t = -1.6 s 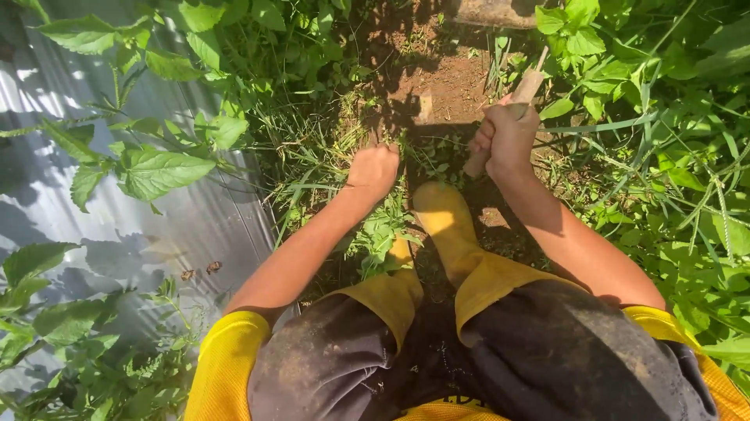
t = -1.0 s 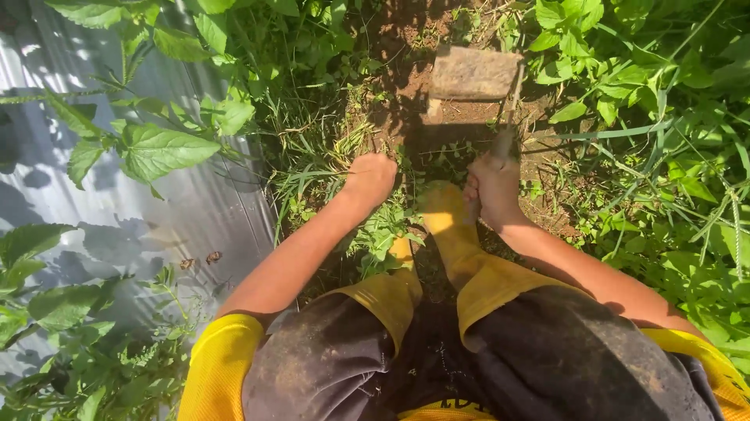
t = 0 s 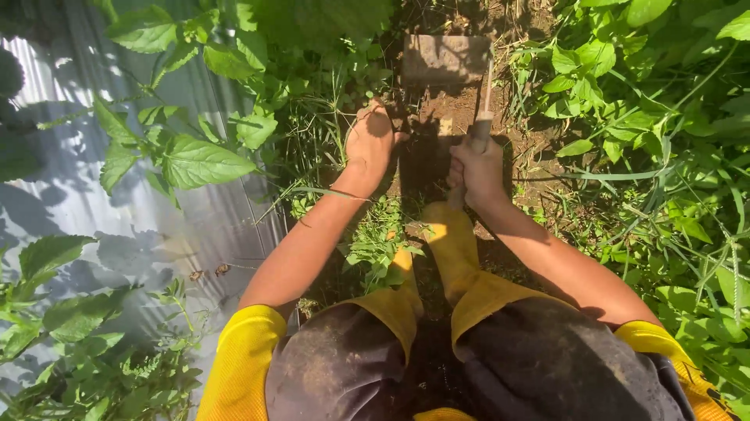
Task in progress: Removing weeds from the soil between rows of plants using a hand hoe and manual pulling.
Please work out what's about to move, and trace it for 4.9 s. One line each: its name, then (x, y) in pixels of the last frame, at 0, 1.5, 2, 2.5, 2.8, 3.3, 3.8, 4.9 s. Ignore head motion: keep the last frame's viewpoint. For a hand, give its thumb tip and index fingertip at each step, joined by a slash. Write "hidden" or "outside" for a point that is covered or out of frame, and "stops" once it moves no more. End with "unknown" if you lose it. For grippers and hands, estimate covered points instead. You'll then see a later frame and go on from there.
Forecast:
hand hoe with wooden handle: (482, 108) (414, 150) (567, 58) (567, 52) (487, 139) (508, 104) (527, 86) (517, 72)
left hand: (402, 130)/(381, 115) (362, 160)/(361, 164) (422, 106)/(420, 100) (422, 84)/(432, 89) (449, 105)/(442, 102) (447, 116)/(447, 111) (453, 122)/(452, 119) (426, 151)/(421, 156)
right hand: (453, 147)/(463, 157) (408, 189)/(414, 195) (504, 84)/(516, 98) (523, 61)/(534, 82) (465, 175)/(474, 179) (482, 143)/(488, 147) (493, 127)/(500, 134) (481, 113)/(488, 117)

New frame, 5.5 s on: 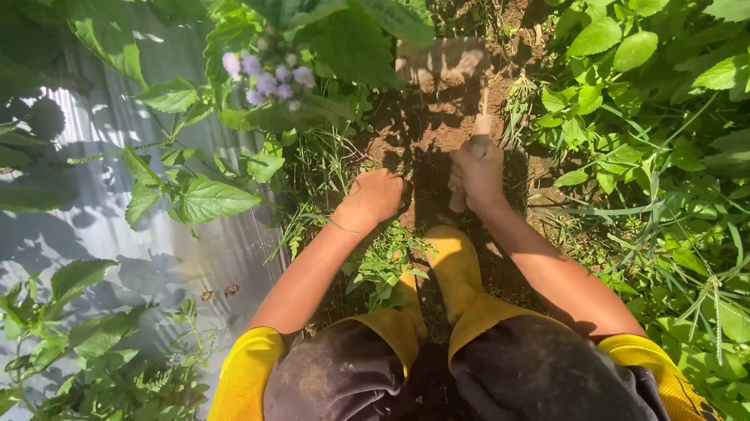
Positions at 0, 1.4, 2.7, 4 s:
hand hoe with wooden handle: (480, 110) (418, 139) (514, 102) (378, 105)
leafy green weed stem: hidden hidden (415, 141) (366, 162)
left hand: (397, 195)/(390, 195) (307, 118)/(312, 79) (353, 104)/(347, 98) (350, 155)/(357, 143)
right hand: (451, 155)/(460, 161) (405, 182)/(419, 184) (469, 134)/(487, 143) (379, 103)/(383, 107)

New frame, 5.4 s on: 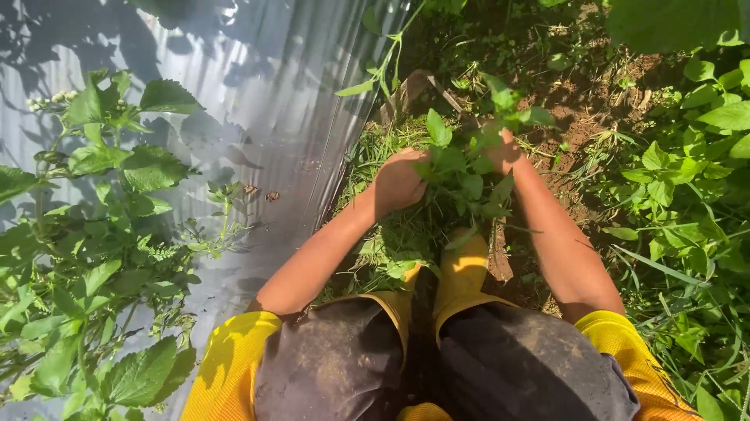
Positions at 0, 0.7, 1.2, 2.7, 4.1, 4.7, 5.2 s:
hand hoe with wooden handle: (443, 98) (432, 132) (481, 132) (526, 194) (501, 174) (576, 239) (600, 255)
bunch of grass and small weeds: (396, 228) (402, 242) (405, 229) (399, 254) stops
leafy green weed stem: (463, 158) (461, 202) (456, 221) (420, 255) (404, 262) (404, 262) hidden
left hand: (435, 177)/(435, 173) (430, 238)/(441, 220) (421, 229)/(431, 194) (394, 233)/(385, 225) (441, 159)/(440, 148) (517, 236)/(517, 222) (655, 280)/(677, 284)
right hand: (479, 126)/(491, 129) (472, 170)/(474, 169) (462, 174)/(467, 177) (486, 220)/(494, 231) (476, 208)/(480, 213) (546, 274)/(552, 284) (635, 304)/(638, 319)

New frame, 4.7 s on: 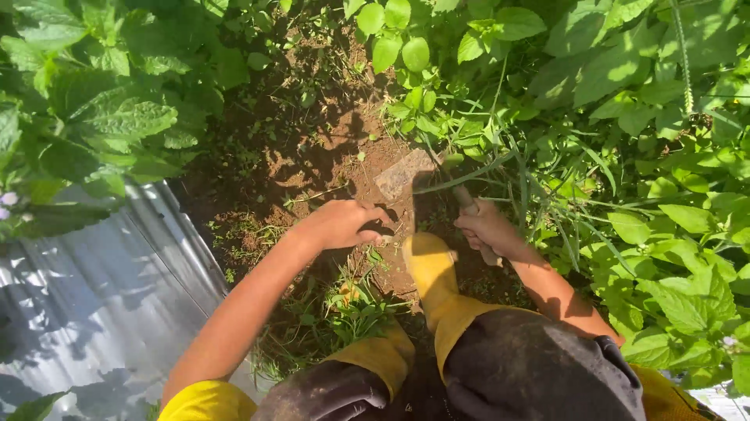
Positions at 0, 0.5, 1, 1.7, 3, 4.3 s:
hand hoe with wooden handle: (448, 181) (476, 174) (504, 166) hidden (633, 63) (484, 66)
bunch of tall broad-leaved weed stalks: hidden hidden hidden outside (429, 42) (348, 103)
left hand: (381, 237)/(381, 222) (485, 178)/(509, 161) (580, 92)/(645, 92) (527, 31)/outside (437, 94)/(435, 71) (419, 108)/(415, 98)
right hand: (457, 224)/(465, 228) (539, 180)/(552, 189) (562, 219)/(567, 231) (475, 213)/(476, 222) (564, 87)/(564, 100) (483, 117)/(486, 109)

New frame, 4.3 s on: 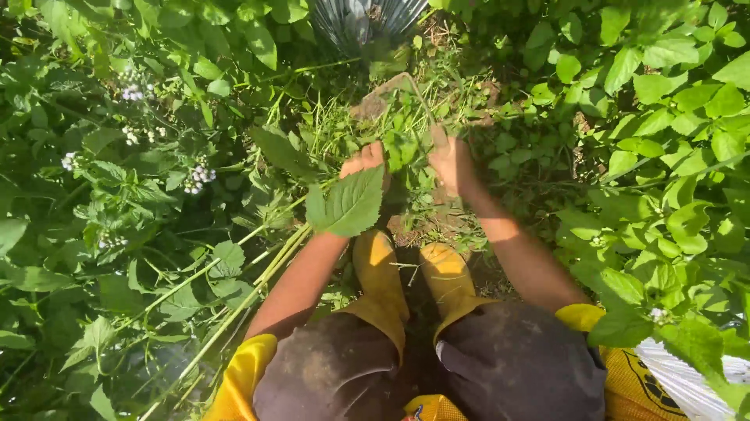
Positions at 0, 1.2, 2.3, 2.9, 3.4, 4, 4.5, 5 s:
hand hoe with wooden handle: (420, 108) (504, 75) (485, 88) (483, 143) (471, 179) (603, 115) (551, 130) (598, 119)
bunch of tall broad-leaved weed stalks: (287, 246) (290, 245) (285, 258) (291, 271) (266, 292) (254, 289) (273, 259) (273, 259)
left hand: (381, 161)/(373, 156) (365, 149)/(364, 151) (371, 182)/(369, 163) (367, 200)/(364, 190) (351, 217)/(341, 200) (323, 197)/(304, 176) (484, 142)/(453, 147) (448, 143)/(448, 146)
right hand: (436, 151)/(439, 140) (443, 117)/(445, 121) (454, 144)/(456, 144) (472, 192)/(476, 198) (460, 223)/(466, 223) (540, 141)/(551, 154) (506, 170)/(509, 176) (531, 139)/(536, 155)

